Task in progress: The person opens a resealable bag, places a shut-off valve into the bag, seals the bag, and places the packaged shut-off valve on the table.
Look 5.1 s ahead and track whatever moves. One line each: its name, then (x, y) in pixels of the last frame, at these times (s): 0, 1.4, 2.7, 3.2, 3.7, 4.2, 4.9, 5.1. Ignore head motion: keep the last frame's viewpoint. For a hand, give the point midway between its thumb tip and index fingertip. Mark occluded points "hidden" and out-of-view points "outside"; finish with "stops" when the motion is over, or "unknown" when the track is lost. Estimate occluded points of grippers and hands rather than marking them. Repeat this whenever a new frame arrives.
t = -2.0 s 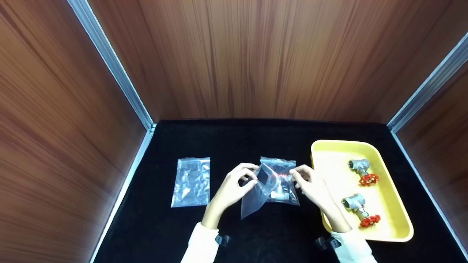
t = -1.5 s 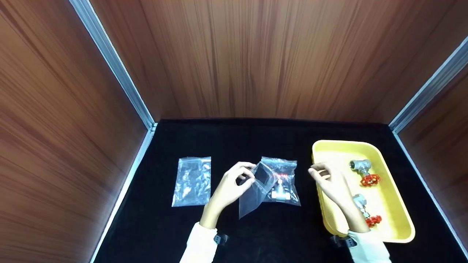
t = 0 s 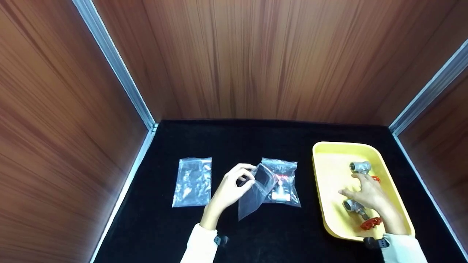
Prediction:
metal shut-off valve with red handwheel: (362, 213) (362, 211) (362, 210) (361, 208) (358, 205) (356, 202) (351, 198) (349, 196)
right hand: (348, 180) (352, 199) (355, 200) (355, 200) (353, 198) (352, 194) (345, 190) (342, 188)

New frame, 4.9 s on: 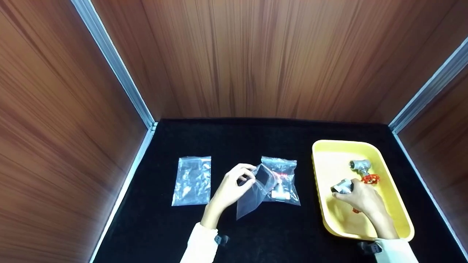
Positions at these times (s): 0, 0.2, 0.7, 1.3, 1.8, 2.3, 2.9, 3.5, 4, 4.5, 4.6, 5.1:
metal shut-off valve with red handwheel: (350, 196) (348, 194) (341, 190) (333, 186) (323, 182) (313, 181) (301, 184) (290, 190) (288, 193) (284, 197) (283, 197) (276, 200)
left hand: (257, 178) (257, 178) (256, 177) (258, 178) (261, 180) (265, 182) (267, 184) (268, 185) (271, 187) (272, 191) stops
right hand: (344, 188) (342, 186) (334, 184) (325, 180) (317, 177) (305, 178) (293, 182) (283, 188) (279, 192) (278, 196) stops

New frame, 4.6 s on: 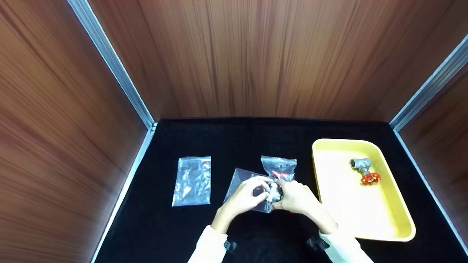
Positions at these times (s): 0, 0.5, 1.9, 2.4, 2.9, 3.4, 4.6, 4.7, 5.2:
clear resealable plastic bag: (251, 191) (253, 198) (251, 207) (251, 207) (251, 207) (252, 206) (254, 208) stops
metal shut-off valve with red handwheel: (282, 197) (276, 200) (263, 202) (262, 202) (260, 204) (259, 204) stops
right hand: (277, 195) (279, 196) (274, 199) (271, 196) (263, 196) (268, 196) (273, 195) (275, 195) (278, 196)

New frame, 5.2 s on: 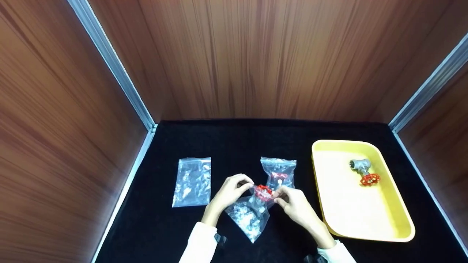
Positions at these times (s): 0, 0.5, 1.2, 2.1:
clear resealable plastic bag: (253, 211) (254, 206) (254, 200) (260, 195)
left hand: (256, 183) (250, 180) (246, 177) (248, 181)
right hand: (278, 196) (277, 189) (277, 182) (281, 183)

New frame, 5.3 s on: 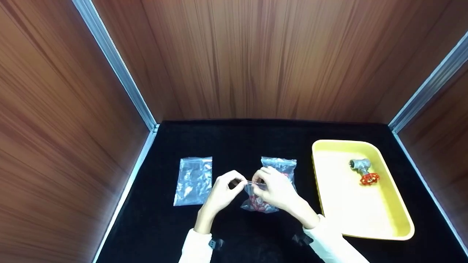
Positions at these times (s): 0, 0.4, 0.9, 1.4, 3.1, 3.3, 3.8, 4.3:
right hand: (258, 182) (258, 182) (263, 183) (265, 184) (274, 184) (274, 184) stops

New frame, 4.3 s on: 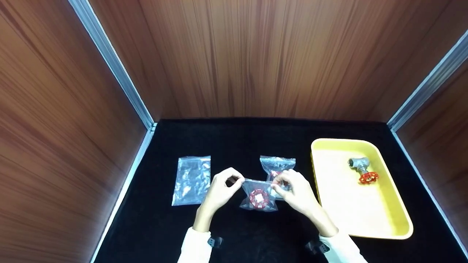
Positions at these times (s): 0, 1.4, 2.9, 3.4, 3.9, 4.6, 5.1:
right hand: (277, 184) (284, 183) (284, 181) (267, 194) stops

